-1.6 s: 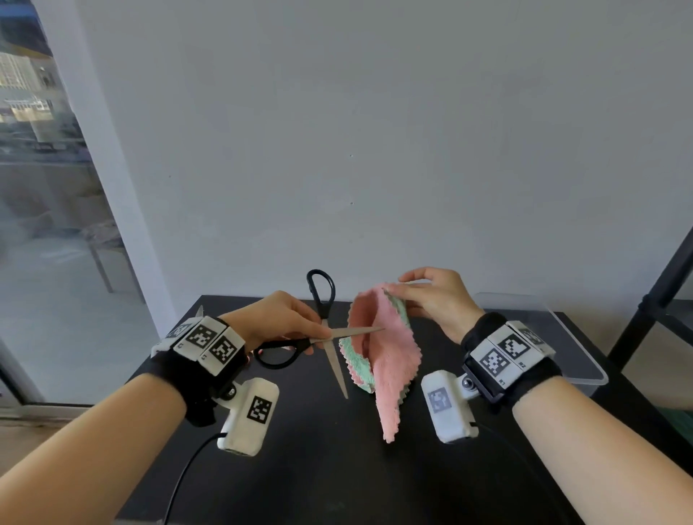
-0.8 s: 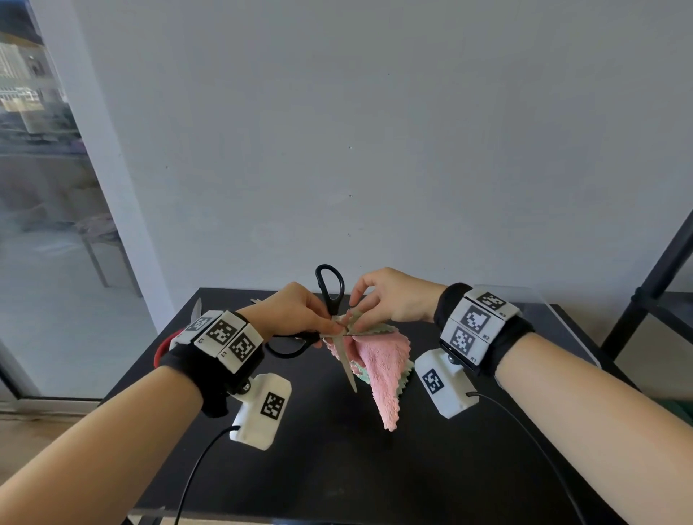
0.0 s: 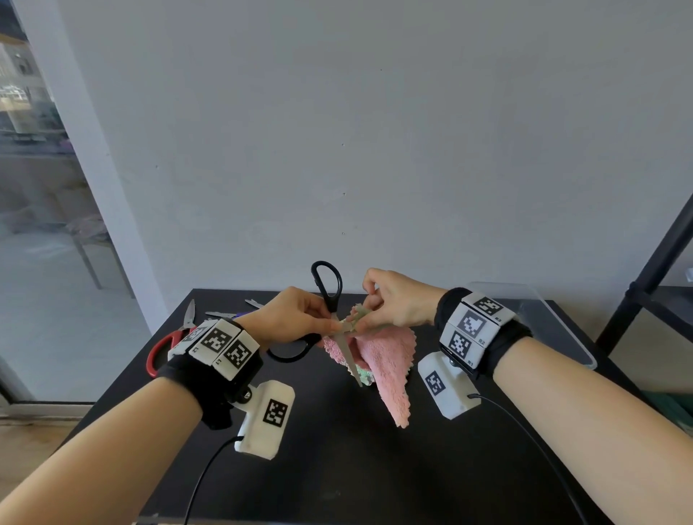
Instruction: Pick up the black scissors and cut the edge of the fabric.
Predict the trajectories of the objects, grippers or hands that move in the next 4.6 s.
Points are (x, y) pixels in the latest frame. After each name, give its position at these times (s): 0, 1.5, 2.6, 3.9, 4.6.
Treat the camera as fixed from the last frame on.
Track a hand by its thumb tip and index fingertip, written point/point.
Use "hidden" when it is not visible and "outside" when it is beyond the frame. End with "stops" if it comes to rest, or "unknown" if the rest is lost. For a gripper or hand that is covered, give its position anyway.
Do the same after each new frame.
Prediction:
black-handled scissors: (334, 326) (324, 327) (329, 329) (311, 329) (299, 299)
left hand: (345, 326)/(335, 330) (328, 326)/(321, 332) (338, 328)/(325, 334) (315, 328)/(307, 336) (304, 298)/(302, 300)
right hand: (351, 331)/(366, 298) (372, 323)/(389, 295) (335, 340)/(337, 321) (378, 324)/(388, 306) (363, 300)/(360, 300)

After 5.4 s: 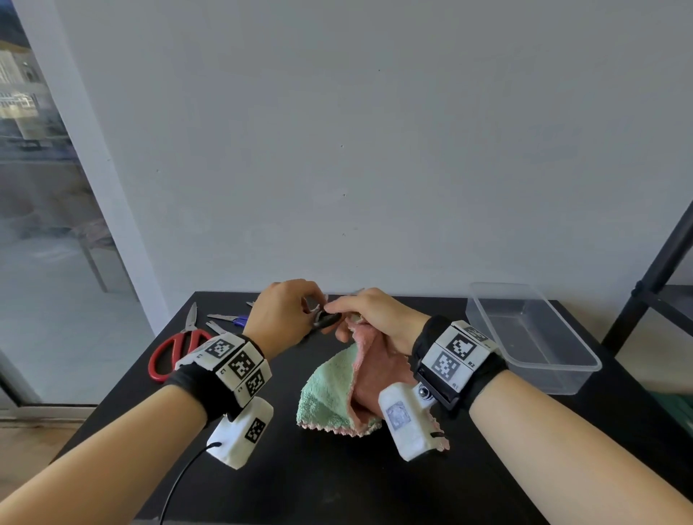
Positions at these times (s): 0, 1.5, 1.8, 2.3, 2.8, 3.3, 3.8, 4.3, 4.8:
black-handled scissors: (322, 318) (354, 349) (368, 374) (364, 363) (380, 332) (358, 347) (355, 354) (361, 355) (366, 357)
pink and green fabric: (357, 388) (373, 401) (374, 405) (360, 392) (390, 370) (407, 385) (380, 389) (384, 391) (378, 380)
left hand: (311, 310)/(322, 306) (356, 341)/(355, 349) (367, 367)/(368, 374) (364, 354)/(361, 363) (380, 325)/(378, 330) (355, 335)/(355, 344) (353, 356)/(357, 348) (359, 354)/(355, 355) (361, 355)/(364, 356)
right hand: (325, 307)/(328, 330) (423, 381)/(431, 384) (444, 448)/(448, 449) (421, 419)/(417, 418) (429, 292)/(427, 281) (385, 344)/(390, 345) (373, 325)/(374, 331) (363, 348)/(372, 342) (362, 345)/(386, 318)

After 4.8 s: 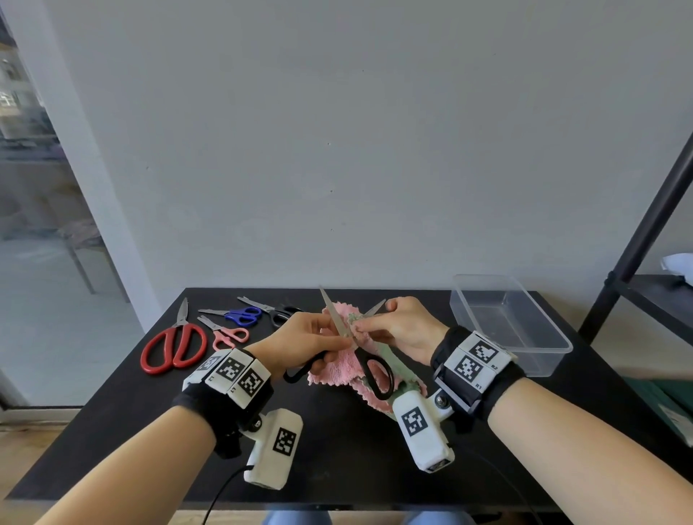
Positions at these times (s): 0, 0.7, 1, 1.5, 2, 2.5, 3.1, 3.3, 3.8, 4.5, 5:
black-handled scissors: (353, 344) (356, 348) (349, 352) (341, 355) (322, 369) (331, 368) (340, 362) (345, 362) (340, 367) (343, 347) (343, 331)
pink and green fabric: (364, 366) (371, 366) (370, 361) (369, 359) (373, 354) (361, 372) (358, 375) (357, 376) (357, 374) (350, 369) (352, 364)
left hand: (348, 342)/(351, 343) (356, 344)/(353, 356) (351, 350)/(351, 361) (345, 356)/(340, 369) (325, 369)/(323, 380) (333, 367)/(328, 379) (341, 358)/(333, 368) (344, 359)/(329, 364) (340, 368)/(331, 377) (347, 352)/(336, 357) (330, 319)/(332, 319)
right hand: (348, 333)/(372, 307) (359, 335)/(389, 310) (366, 332)/(396, 308) (371, 329)/(399, 307) (387, 313)/(402, 293) (361, 336)/(367, 314) (340, 346)/(355, 316) (337, 343)/(353, 310) (339, 336)/(361, 303) (345, 326)/(363, 296) (350, 315)/(370, 291)

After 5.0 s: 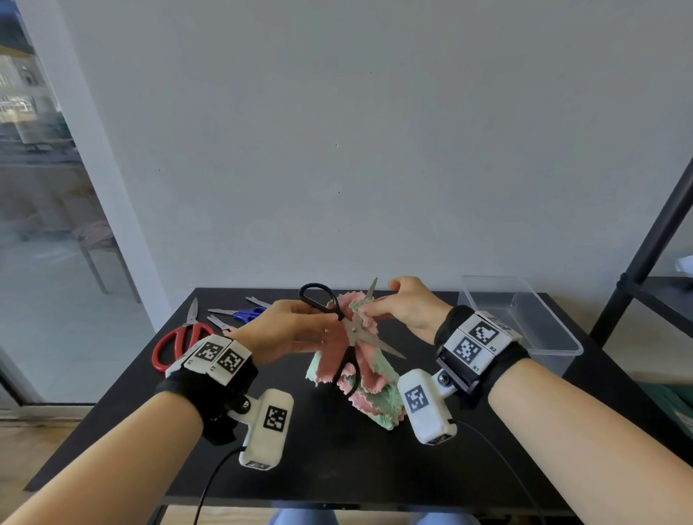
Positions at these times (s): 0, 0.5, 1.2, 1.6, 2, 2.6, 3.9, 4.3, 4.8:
black-handled scissors: (351, 331) (343, 324) (329, 331) (315, 331) (297, 309) (309, 294) (347, 274) (363, 282) (356, 295)
left hand: (338, 319)/(340, 319) (348, 326)/(344, 335) (339, 334)/(330, 342) (324, 333)/(318, 340) (300, 306)/(303, 312) (316, 291)/(311, 288) (311, 289)/(314, 276) (346, 308)/(345, 298) (346, 326)/(343, 315)
right hand: (357, 315)/(377, 292) (359, 326)/(367, 314) (370, 319)/(396, 300) (362, 317)/(389, 304) (370, 323)/(381, 306) (372, 327)/(369, 297) (359, 300)/(358, 300) (376, 301)/(375, 303) (368, 314)/(367, 312)

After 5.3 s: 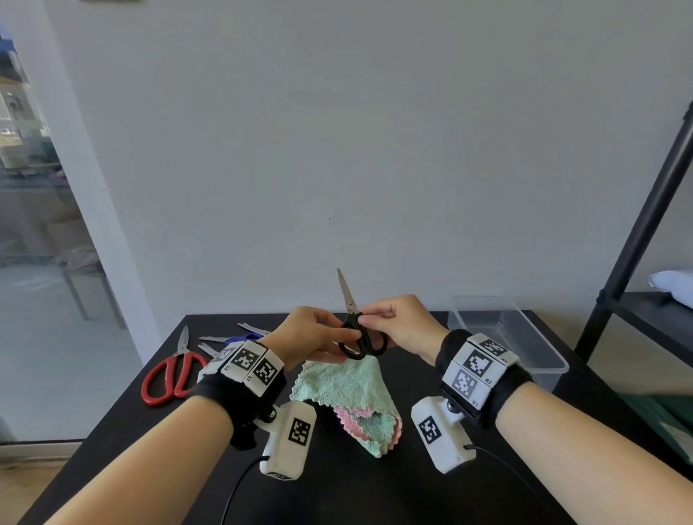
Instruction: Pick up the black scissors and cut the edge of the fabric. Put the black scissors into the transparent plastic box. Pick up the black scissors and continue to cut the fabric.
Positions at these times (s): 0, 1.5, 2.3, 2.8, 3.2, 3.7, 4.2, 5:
black-handled scissors: (354, 317) (500, 353) (498, 363) stops
black-handled scissors: (258, 330) (258, 330) (258, 330) (258, 330) (258, 330) (269, 336) (259, 336) (276, 337)
left hand: (359, 335)/(347, 333) (472, 350)/(461, 330) (422, 335)/(419, 324) (268, 367)/(268, 357) (220, 354)/(221, 348) (232, 348)/(234, 343) (234, 347)/(239, 344) (279, 329)/(286, 335)
right hand: (359, 319)/(359, 309) (499, 367)/(508, 355) (465, 327)/(467, 329) (319, 349)/(322, 348) (277, 341)/(286, 335) (285, 341)/(288, 334) (272, 345)/(277, 329) (292, 355)/(295, 329)

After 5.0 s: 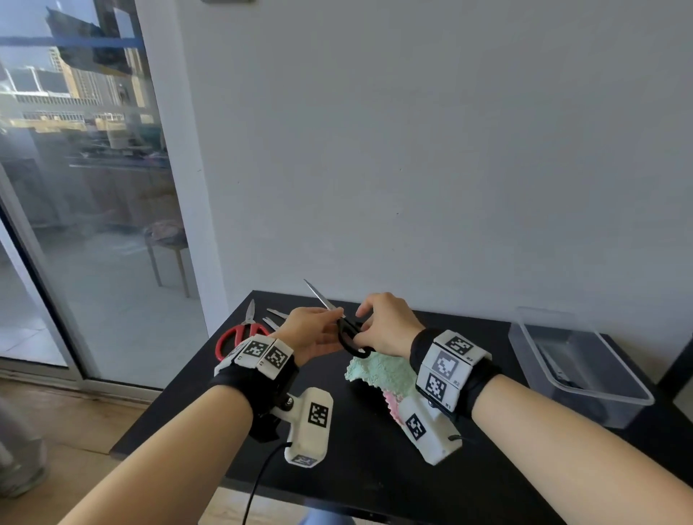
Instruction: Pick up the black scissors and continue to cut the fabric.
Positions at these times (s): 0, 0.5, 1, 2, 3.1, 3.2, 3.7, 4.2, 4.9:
pink and green fabric: (384, 379) (384, 379) (384, 379) (384, 379) (394, 392) (396, 390) (406, 383) (415, 393) (409, 391)
black-handled scissors: (339, 319) (362, 347) (377, 359) (382, 360) (320, 361) (328, 357) (371, 342) (392, 339) (402, 345)
left hand: (343, 312)/(348, 319) (367, 341)/(373, 345) (389, 365)/(396, 351) (385, 361)/(386, 360) (321, 354)/(325, 365) (328, 352)/(332, 361) (371, 338)/(377, 344) (394, 335)/(396, 341) (404, 343)/(400, 354)
right hand: (353, 338)/(357, 315) (378, 353)/(381, 342) (385, 376)/(379, 369) (396, 385)/(386, 377) (367, 353)/(363, 357) (358, 346)/(371, 360) (401, 340)/(398, 331) (411, 335)/(402, 334) (406, 341)/(435, 329)

